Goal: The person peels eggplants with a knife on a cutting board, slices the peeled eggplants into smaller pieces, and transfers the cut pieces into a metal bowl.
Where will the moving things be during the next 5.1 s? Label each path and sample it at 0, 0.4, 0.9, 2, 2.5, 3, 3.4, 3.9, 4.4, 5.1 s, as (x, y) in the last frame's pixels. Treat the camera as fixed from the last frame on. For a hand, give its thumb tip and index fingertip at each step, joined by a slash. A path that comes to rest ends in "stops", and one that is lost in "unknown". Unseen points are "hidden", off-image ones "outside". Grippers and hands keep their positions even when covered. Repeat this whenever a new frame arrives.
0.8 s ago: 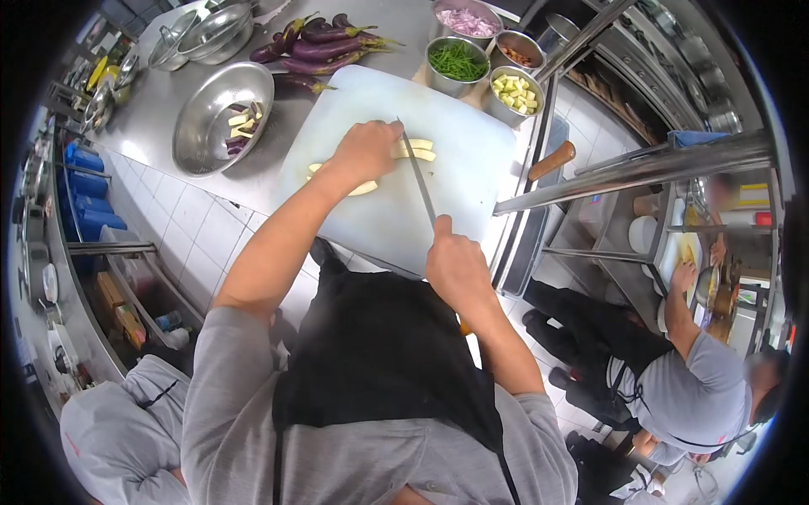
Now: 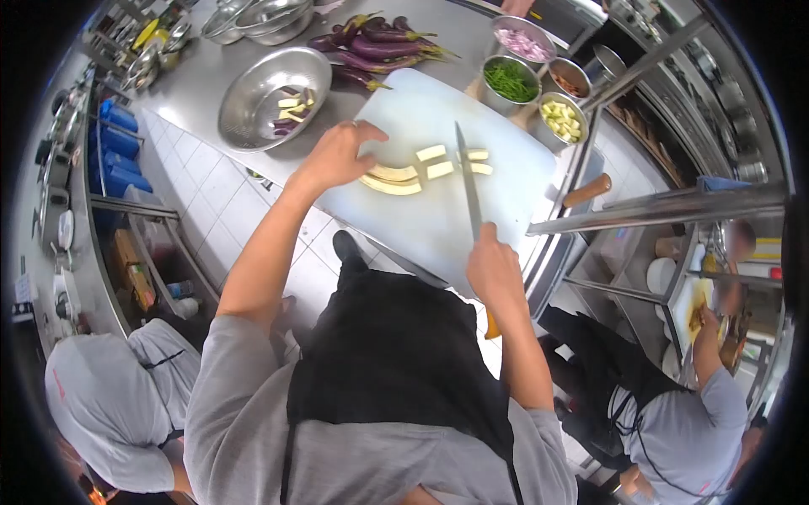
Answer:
orange-handled chef's knife: (477, 223) (446, 235) (433, 244) (437, 243) (443, 222) (443, 238) (433, 239) (430, 247) (424, 231) (515, 210)
bunch of pale eggplant strips: (417, 170) (412, 171) (410, 170) (418, 168) (446, 159) stops
pale eggplant end piece: hidden hidden hidden hidden hidden hidden hidden hidden (389, 188) (385, 204)
left hand: (373, 159)/(384, 135) (373, 190)/(379, 168) (367, 195)/(372, 171) (368, 190)/(375, 174) (372, 189)/(372, 159) (371, 196)/(374, 177) (373, 199)/(376, 178) (371, 194)/(375, 179) (376, 192)/(368, 174) (341, 166)/(363, 161)
right hand: (484, 250)/(486, 242) (457, 264)/(461, 257) (446, 273)/(450, 262) (452, 273)/(452, 257) (453, 244)/(455, 228) (453, 259)/(455, 247) (439, 259)/(445, 252) (442, 275)/(445, 258) (442, 254)/(440, 242) (498, 232)/(516, 218)

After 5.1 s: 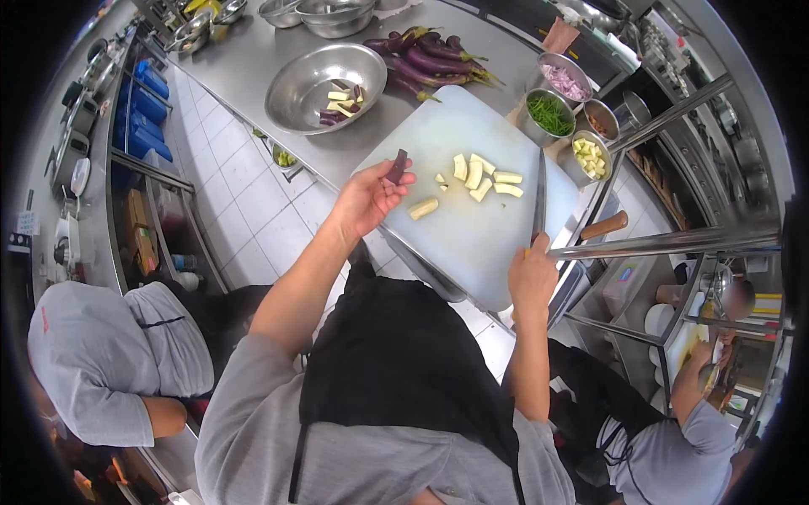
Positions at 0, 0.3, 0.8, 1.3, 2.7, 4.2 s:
bunch of pale eggplant strips: (483, 177) (483, 177) (483, 177) (483, 177) (484, 163) (331, 94)
purple-skinned eggplant piece: (398, 167) (401, 174) (577, 287) hidden hidden hidden
left hand: (389, 163)/(409, 163) (394, 174)/(409, 174) (425, 215)/(424, 182) (424, 214)/(423, 201) (477, 181)/(479, 151) (392, 119)/(402, 105)
right hand: (521, 251)/(539, 241) (518, 247)/(538, 232) (583, 290)/(585, 285) (543, 276)/(553, 263) (481, 183)/(489, 149) (446, 223)/(444, 215)

